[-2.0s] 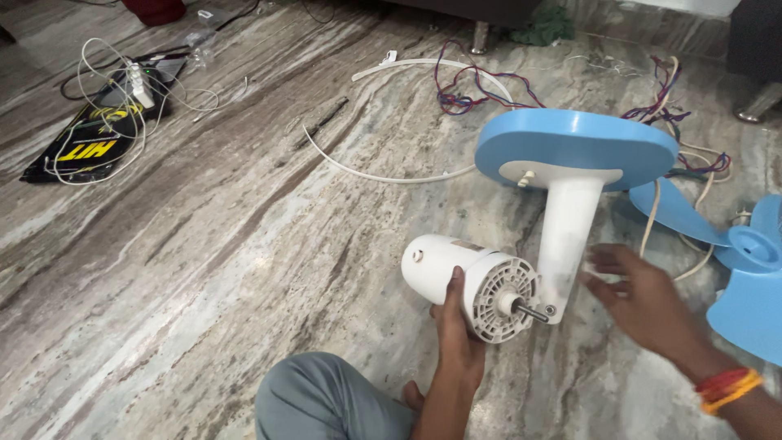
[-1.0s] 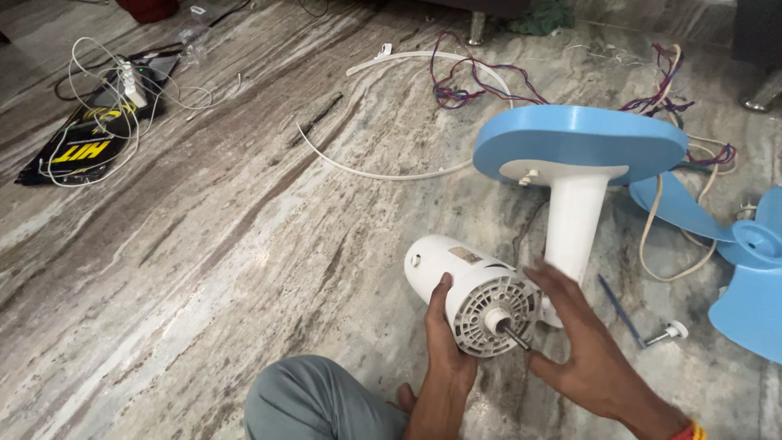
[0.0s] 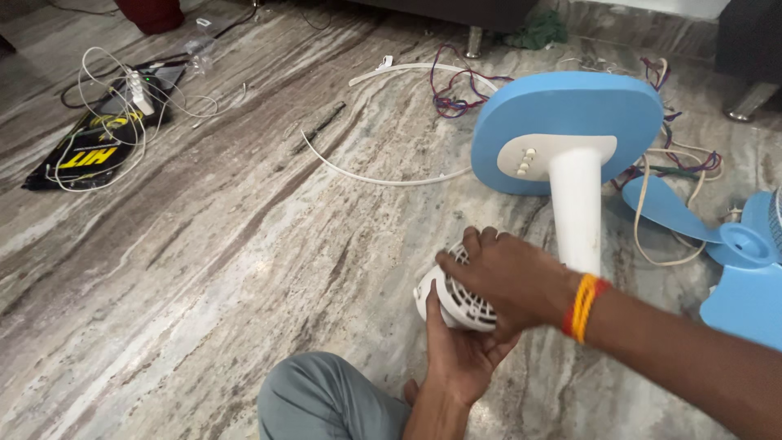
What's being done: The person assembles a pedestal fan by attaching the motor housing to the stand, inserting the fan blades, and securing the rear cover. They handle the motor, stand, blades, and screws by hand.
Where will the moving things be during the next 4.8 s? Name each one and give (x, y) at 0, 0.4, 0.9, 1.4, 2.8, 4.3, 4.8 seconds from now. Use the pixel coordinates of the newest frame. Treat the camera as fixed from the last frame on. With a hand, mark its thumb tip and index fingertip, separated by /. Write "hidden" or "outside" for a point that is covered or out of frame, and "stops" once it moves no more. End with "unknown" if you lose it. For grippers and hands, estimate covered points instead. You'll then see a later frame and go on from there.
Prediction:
white fan motor housing: (457, 293) (456, 279) (461, 265) (458, 260) (467, 296) (471, 282) (472, 280)
fan stand with blue base: (571, 163) (573, 164) (571, 161) (566, 157) (575, 185) stops
left hand: (430, 290)/(488, 290) (485, 320)/(432, 285) (502, 292)/(437, 233) (492, 284)/(443, 234) (484, 277)/(455, 274) (468, 324)/(438, 244) (478, 313)/(441, 244)
right hand: (501, 343)/(447, 254) (489, 296)/(443, 221) (485, 288)/(444, 228) (482, 283)/(440, 225) (504, 321)/(519, 274) (499, 321)/(514, 276) (498, 322)/(512, 274)

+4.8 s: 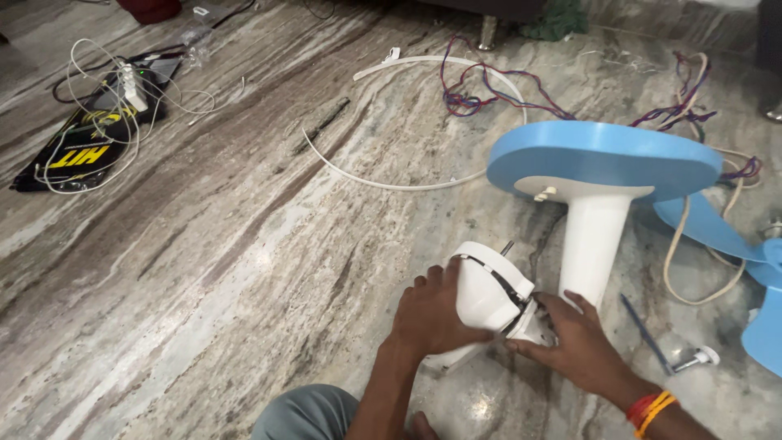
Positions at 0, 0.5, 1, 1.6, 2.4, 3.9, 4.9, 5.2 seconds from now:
white fan motor housing: (485, 299) (477, 309) (483, 306) (484, 306) (482, 305) (489, 318) (526, 330) (524, 327)
fan stand with blue base: (601, 196) (597, 195) (597, 195) (597, 195) (597, 195) (586, 207) (610, 212) (604, 212)
left hand: (492, 341)/(451, 258) (507, 326)/(437, 273) (510, 322)/(449, 280) (510, 329)/(455, 272) (506, 329)/(453, 271) (468, 277)/(428, 261) (502, 300)/(475, 283) (498, 292)/(472, 285)
right hand: (513, 348)/(529, 292) (527, 305)/(542, 282) (497, 269)/(502, 253) (504, 280)/(515, 275) (480, 259)/(478, 253) (528, 360)/(509, 264) (580, 388)/(558, 281) (584, 382)/(559, 279)

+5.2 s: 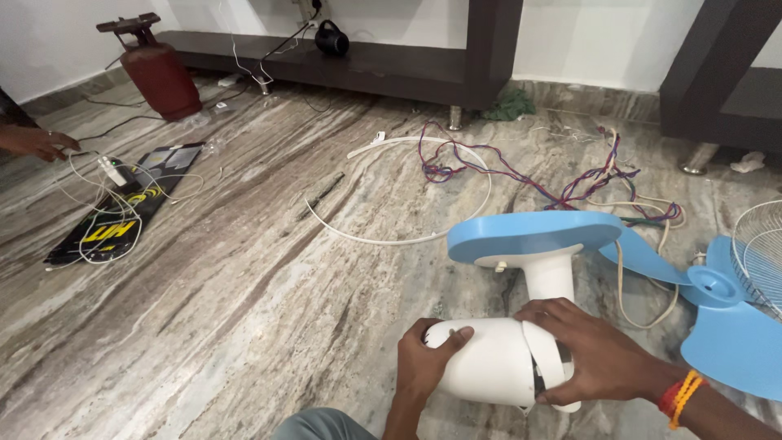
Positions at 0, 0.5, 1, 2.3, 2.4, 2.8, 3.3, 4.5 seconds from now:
white fan motor housing: (491, 361) (498, 363) (512, 380) (514, 383) (515, 381) (516, 383) (522, 388) (519, 382)
fan stand with blue base: (542, 258) (549, 261) (553, 268) (553, 280) stops
left hand: (466, 331)/(448, 329) (468, 330)/(441, 320) (526, 429)/(498, 337) (534, 434)/(493, 347) (533, 429)/(494, 348) (537, 429)/(491, 343) (537, 432)/(493, 342) (532, 422)/(506, 344)
right hand: (542, 403)/(513, 315) (541, 409)/(518, 321) (538, 422)/(510, 330) (547, 406)/(512, 338) (548, 402)/(512, 337) (544, 401)/(513, 337) (580, 418)/(548, 351) (543, 416)/(512, 337)

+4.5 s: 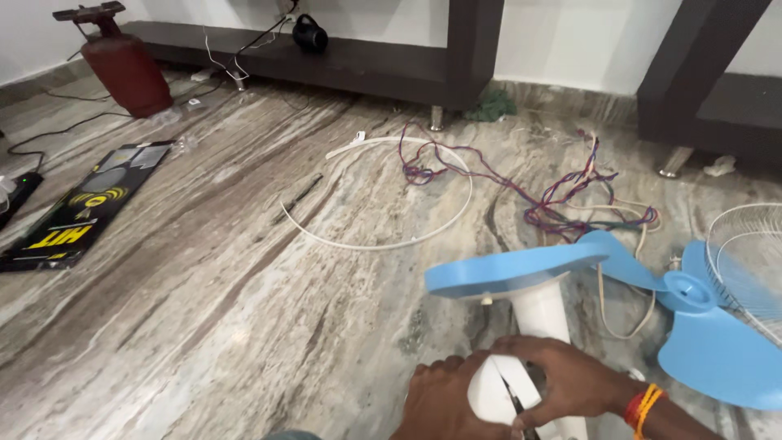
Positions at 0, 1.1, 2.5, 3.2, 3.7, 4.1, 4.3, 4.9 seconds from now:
white fan motor housing: (499, 394) (499, 395) (498, 402) (493, 416) (488, 403) (483, 355) (462, 360) (459, 364)
fan stand with blue base: (532, 291) (543, 292) (546, 296) (551, 299) (548, 289) (534, 241) (527, 248) (526, 247)
left hand: (512, 436)/(486, 353) (510, 430)/(490, 364) (498, 406)/(484, 361) (457, 394)/(415, 409) (475, 391)/(441, 385) (407, 334)/(429, 344) (407, 339)/(425, 336) (412, 352)/(428, 353)
right hand: (523, 430)/(492, 346) (512, 397)/(502, 353) (501, 362)/(496, 360) (566, 397)/(559, 403) (541, 368)/(542, 368) (510, 376)/(520, 323) (492, 354)/(488, 324) (479, 350)/(481, 324)

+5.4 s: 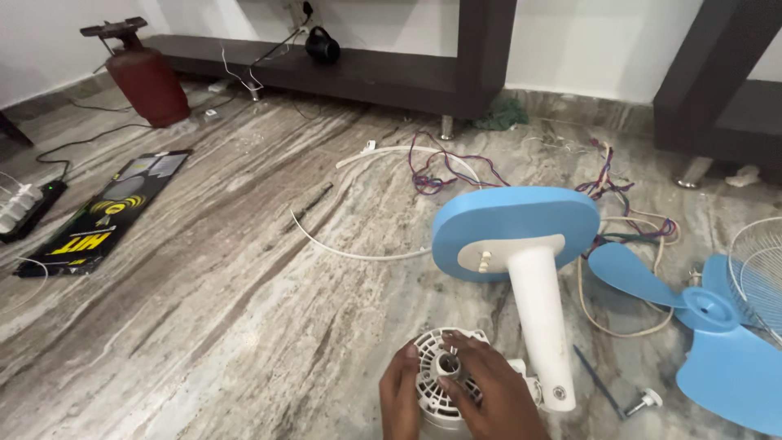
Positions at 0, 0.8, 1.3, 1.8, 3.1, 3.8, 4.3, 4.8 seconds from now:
white fan motor housing: (447, 379) (446, 388) (453, 387) (449, 390) (449, 372) (437, 364) (440, 370) (444, 361)
fan stand with blue base: (528, 260) (520, 259) (520, 259) (520, 259) (522, 267) (516, 258) stops
left hand: (410, 353)/(423, 343) (410, 343)/(421, 341) (409, 343)/(427, 344) (392, 344)/(420, 343) (396, 339)/(424, 330) (393, 337)/(405, 334) (389, 334)/(415, 326) (402, 334)/(413, 327)
right hand: (441, 378)/(447, 340) (445, 402)/(459, 340) (490, 364)/(488, 338) outside/(473, 333) (452, 432)/(474, 337) (442, 418)/(454, 313) (450, 426)/(468, 328) (455, 411)/(462, 323)

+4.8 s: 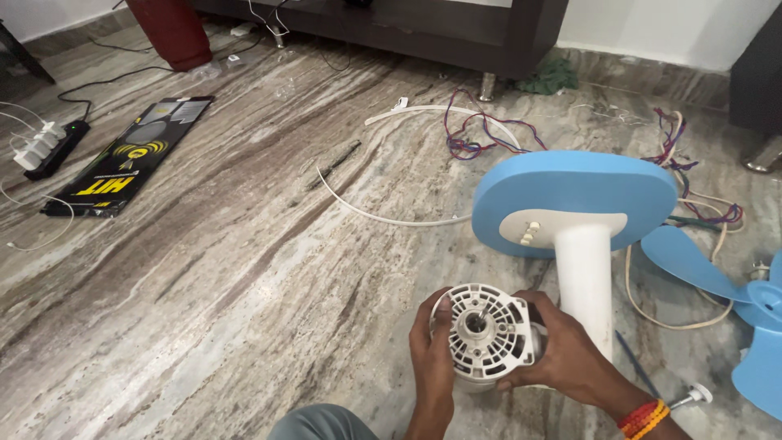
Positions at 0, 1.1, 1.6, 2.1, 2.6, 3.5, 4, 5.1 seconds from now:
white fan motor housing: (485, 334) (486, 330) (480, 327) (472, 322) (472, 320) (472, 315) (476, 319) (483, 322)
left hand: (442, 302)/(452, 295) (496, 393)/(439, 288) (499, 383)/(432, 290) (502, 382)/(448, 294) (504, 371)/(450, 293) (509, 364)/(451, 296) (505, 356)/(458, 294) (522, 387)/(459, 290)
right hand: (496, 386)/(507, 295) (507, 375)/(503, 281) (491, 383)/(500, 265) (468, 372)/(475, 271) (467, 364)/(480, 274) (457, 344)/(492, 271) (465, 361)/(483, 278) (472, 365)/(482, 277)

